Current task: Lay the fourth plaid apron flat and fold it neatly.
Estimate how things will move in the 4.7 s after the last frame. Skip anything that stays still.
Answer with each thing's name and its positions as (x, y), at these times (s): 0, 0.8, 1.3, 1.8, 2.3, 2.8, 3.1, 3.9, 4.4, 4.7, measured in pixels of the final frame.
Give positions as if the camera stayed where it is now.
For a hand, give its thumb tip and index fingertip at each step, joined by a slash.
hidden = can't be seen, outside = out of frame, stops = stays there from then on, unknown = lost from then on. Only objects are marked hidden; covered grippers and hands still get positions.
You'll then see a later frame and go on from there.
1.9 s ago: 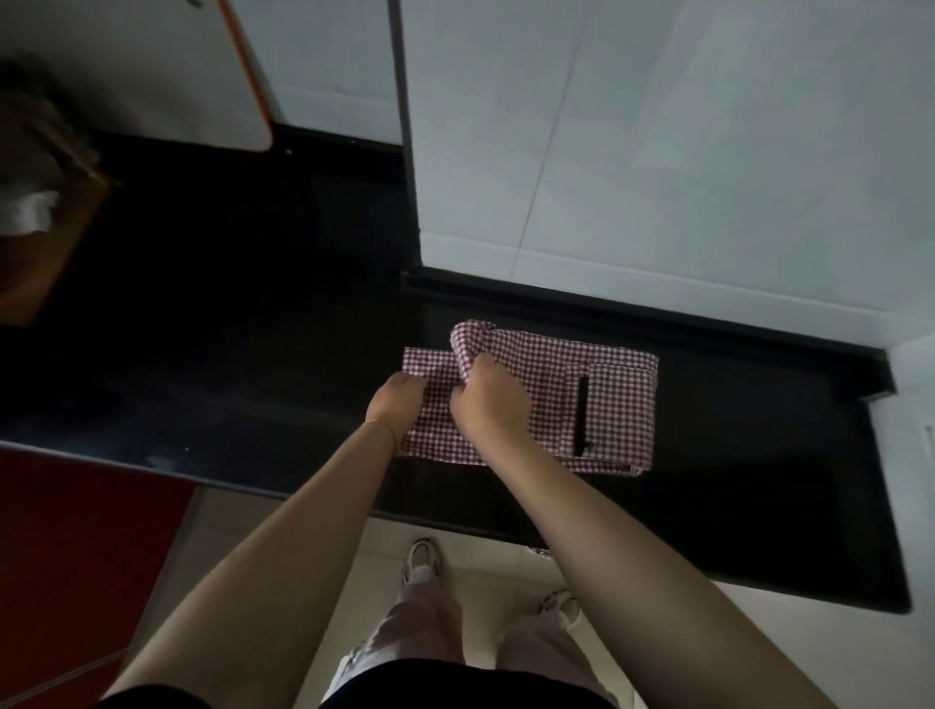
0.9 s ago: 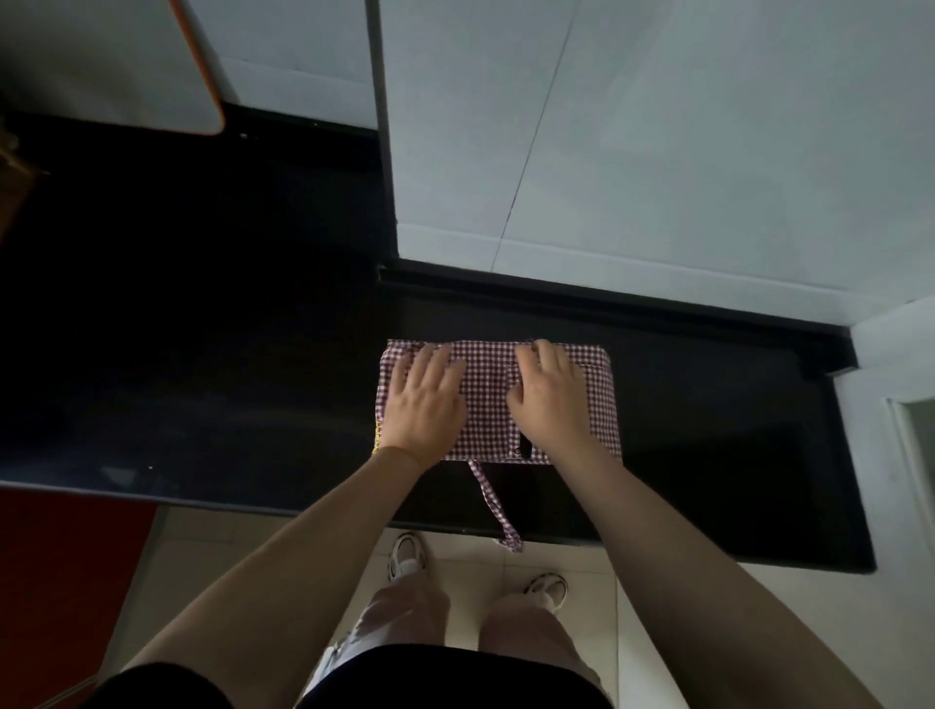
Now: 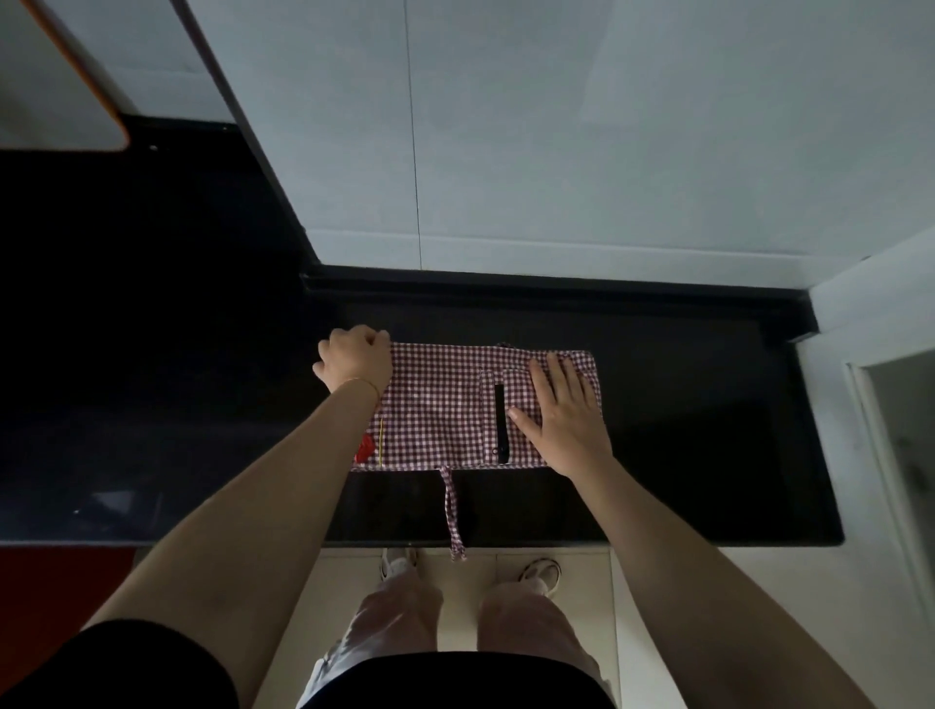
maroon and white plaid apron: (473, 408) (476, 409) (475, 411) (475, 411) (476, 413) (514, 411) (512, 408) (469, 416) (473, 423) (477, 421)
left hand: (375, 328)/(375, 342) (491, 407)/(469, 357) (470, 345)/(477, 341) (476, 363)/(478, 334) (541, 448)/(513, 371) (540, 433)/(519, 364) (486, 384)/(481, 354) (434, 399)/(423, 409) (418, 423)/(408, 377) (488, 443)/(489, 379)
right hand: (512, 407)/(537, 358) (513, 361)/(508, 336) (506, 353)/(498, 344) (509, 351)/(505, 342) (563, 384)/(599, 382) (585, 386)/(586, 375) (532, 380)/(539, 357) (440, 403)/(435, 407) (486, 383)/(521, 381) (488, 379)/(518, 386)

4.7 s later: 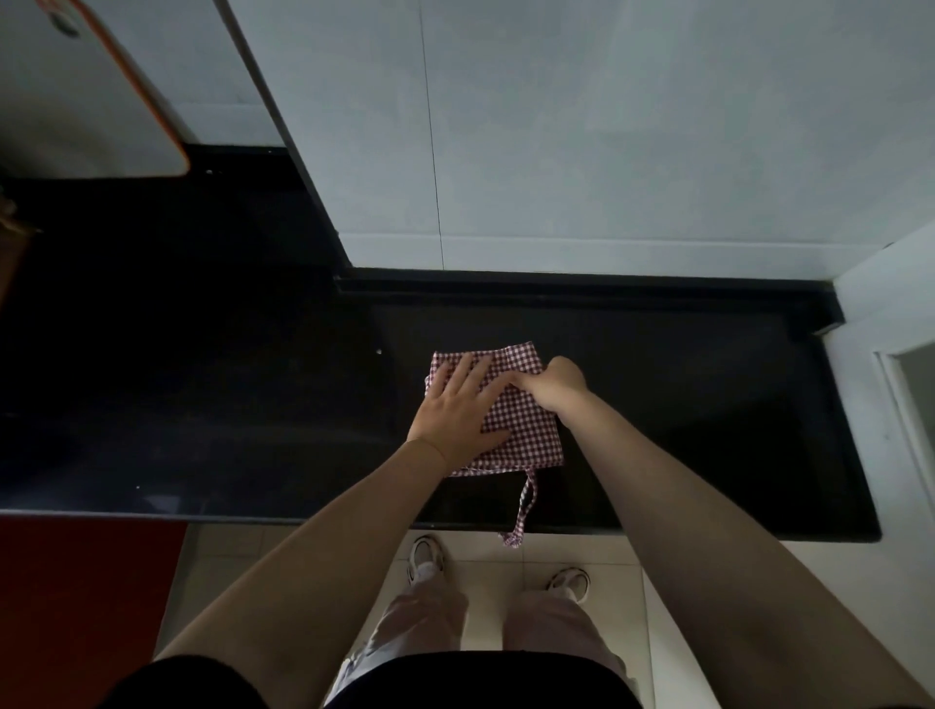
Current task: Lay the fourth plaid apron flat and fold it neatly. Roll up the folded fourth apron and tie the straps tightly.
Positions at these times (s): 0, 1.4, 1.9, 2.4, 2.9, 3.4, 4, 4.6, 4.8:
maroon and white plaid apron: (497, 409) (527, 379) (531, 374) (536, 364) (528, 360) (526, 371) (540, 337) outside hidden
left hand: (506, 429)/(507, 369) (490, 406)/(465, 392) (542, 397)/(520, 380) (496, 368)/(492, 354) (496, 343)/(479, 346) (488, 350)/(473, 356) (515, 359)/(506, 288) unknown
right hand: (507, 370)/(536, 378) (537, 420)/(518, 386) (547, 421)/(538, 391) (570, 372)/(575, 355) (556, 350)/(578, 335) (550, 364)/(574, 370) (564, 345)/(553, 315) unknown

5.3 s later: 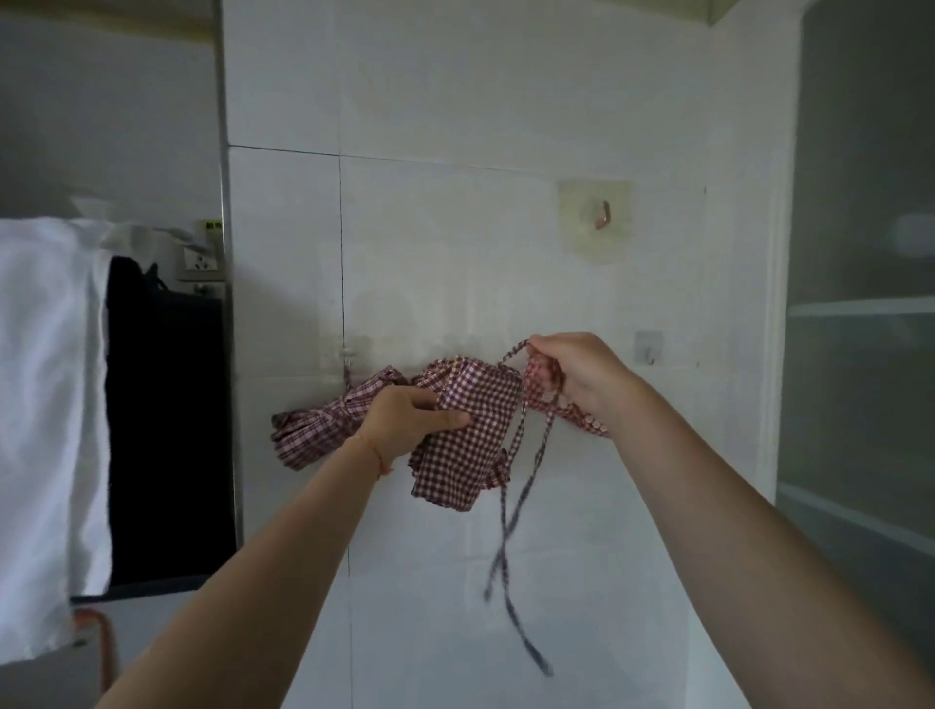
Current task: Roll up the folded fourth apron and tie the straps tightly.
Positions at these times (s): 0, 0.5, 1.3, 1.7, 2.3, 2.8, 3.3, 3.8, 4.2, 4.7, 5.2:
maroon and white plaid apron: (466, 433) (511, 418) (619, 412) (612, 462) (584, 438) (626, 461) (617, 506) (595, 624) outside outside outside
left hand: (467, 417)/(455, 415) (493, 405)/(500, 402) (606, 424)/(602, 417) (595, 471)/(585, 442) (565, 453)/(564, 443) (610, 474)/(617, 472) (581, 500)/(590, 498) (585, 608)/(583, 636) outside outside outside
right hand: (528, 340)/(524, 356) (549, 386)/(532, 399) (619, 470)/(608, 488) (691, 403)/(672, 394) (628, 451)/(632, 478) (651, 477)/(677, 482) (630, 483)/(651, 497) (585, 597)/(607, 616) outside outside outside

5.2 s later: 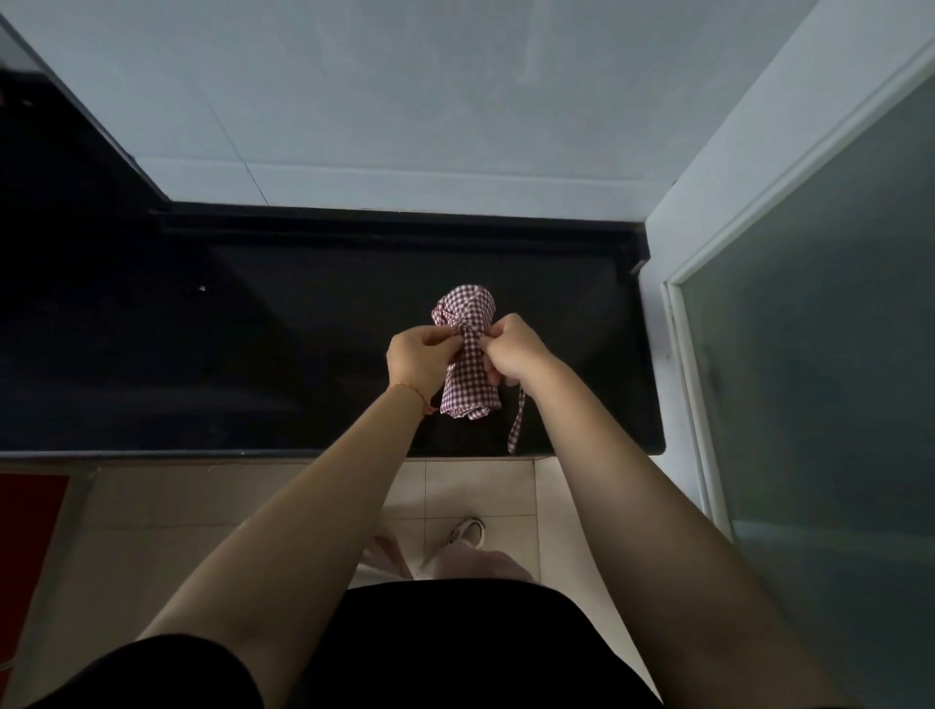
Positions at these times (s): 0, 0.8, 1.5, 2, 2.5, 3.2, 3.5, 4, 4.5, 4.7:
maroon and white plaid apron: (469, 352) (456, 340) (460, 341) (459, 342) (455, 341) (449, 342) (439, 342) (458, 344) stops
left hand: (457, 340)/(455, 330) (458, 317)/(468, 317) (465, 326)/(479, 322) (462, 324)/(470, 320) (461, 325)/(467, 320) (440, 326)/(440, 325) (431, 337)/(431, 335) (439, 330)/(451, 343) (467, 358)/(461, 371) (461, 350)/(460, 364)
right hand: (481, 336)/(487, 335) (477, 316)/(470, 315) (479, 313)/(477, 309) (466, 338)/(465, 339) (466, 314)/(469, 313) (474, 325)/(476, 329) (486, 323)/(481, 323) (478, 310)/(482, 320) (487, 313)/(484, 326) (473, 329)/(479, 329)

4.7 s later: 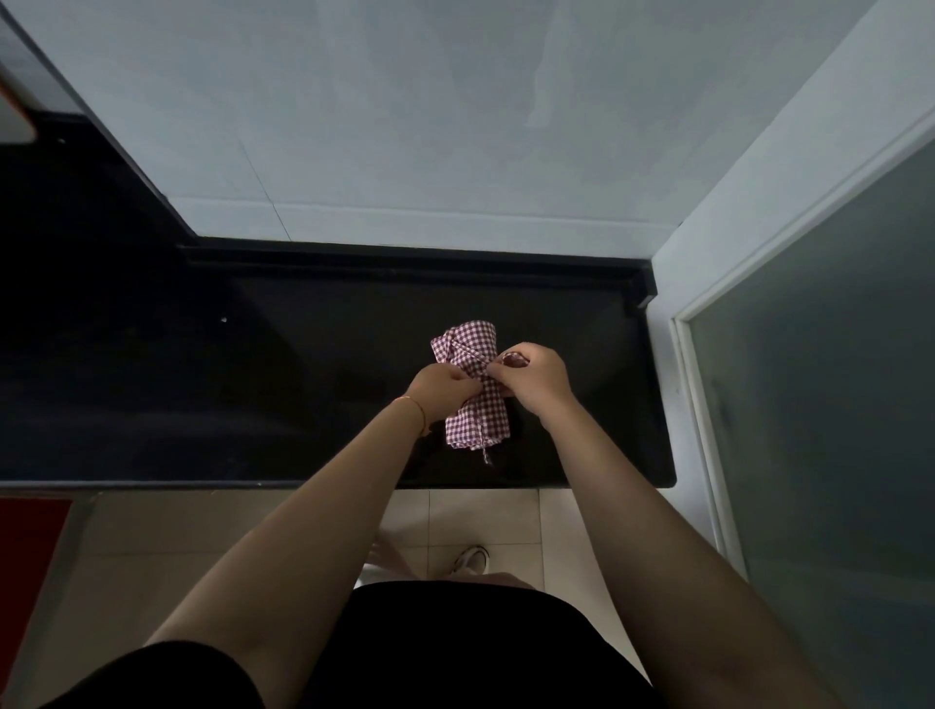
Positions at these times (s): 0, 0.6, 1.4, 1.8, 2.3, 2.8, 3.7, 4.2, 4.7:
left hand: (478, 383)/(476, 397) (475, 366)/(485, 366) (459, 378)/(459, 388) (461, 366)/(471, 361) (470, 362)/(476, 356) (473, 365)/(477, 369) (473, 362)/(474, 370) (470, 361)/(472, 361) (474, 370)/(476, 367)
right hand: (489, 363)/(495, 363) (498, 359)/(496, 359) (491, 355)/(486, 356) (493, 353)/(482, 350) (475, 355)/(476, 354) (488, 345)/(481, 333) (482, 365)/(476, 355) (475, 371)/(479, 355) (472, 362)/(472, 361)

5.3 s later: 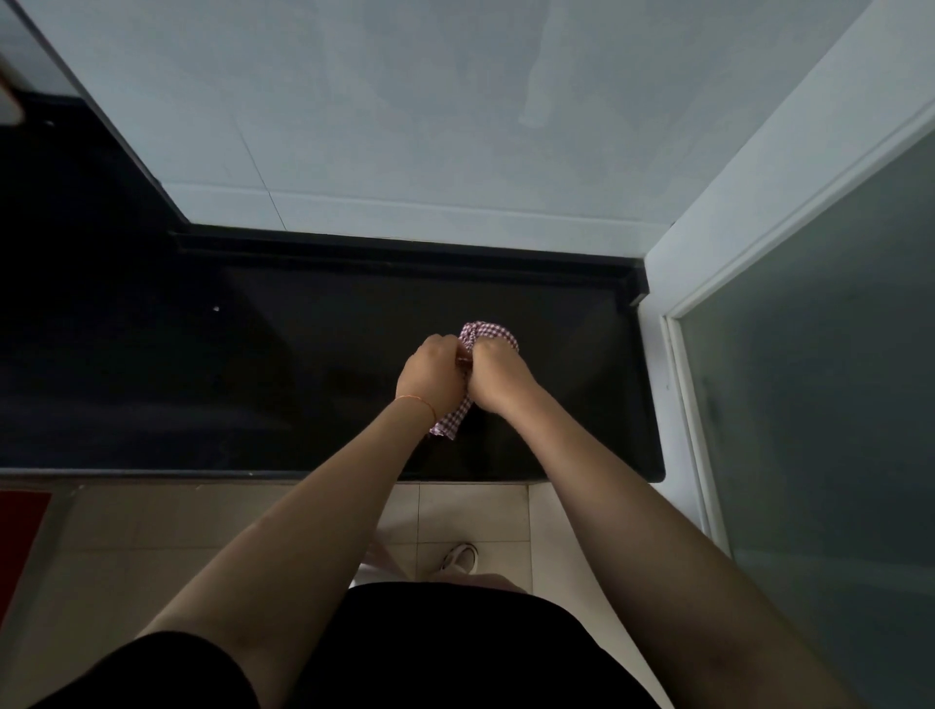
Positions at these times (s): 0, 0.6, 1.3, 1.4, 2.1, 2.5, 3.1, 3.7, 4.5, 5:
maroon and white plaid apron: (469, 377) (464, 388) (466, 380) (466, 378) (464, 371) (461, 367) (458, 356) (470, 264) (423, 376) (448, 213)
left hand: (460, 362)/(460, 354) (470, 369)/(467, 359) (462, 365)/(459, 366) (458, 363)/(452, 369) (473, 356)/(464, 372) (467, 354)/(460, 362) (445, 355)/(441, 366) (501, 165)/(538, 95) (424, 398)/(398, 365) (446, 209)/(419, 237)
right hand: (473, 371)/(475, 353) (476, 366)/(467, 367) (479, 364)/(473, 363) (484, 361)/(478, 361) (479, 360)/(475, 362) (474, 351)/(470, 360) (484, 338)/(483, 333) (579, 48)/(569, 49) (448, 362)/(467, 345) (498, 212)/(510, 225)

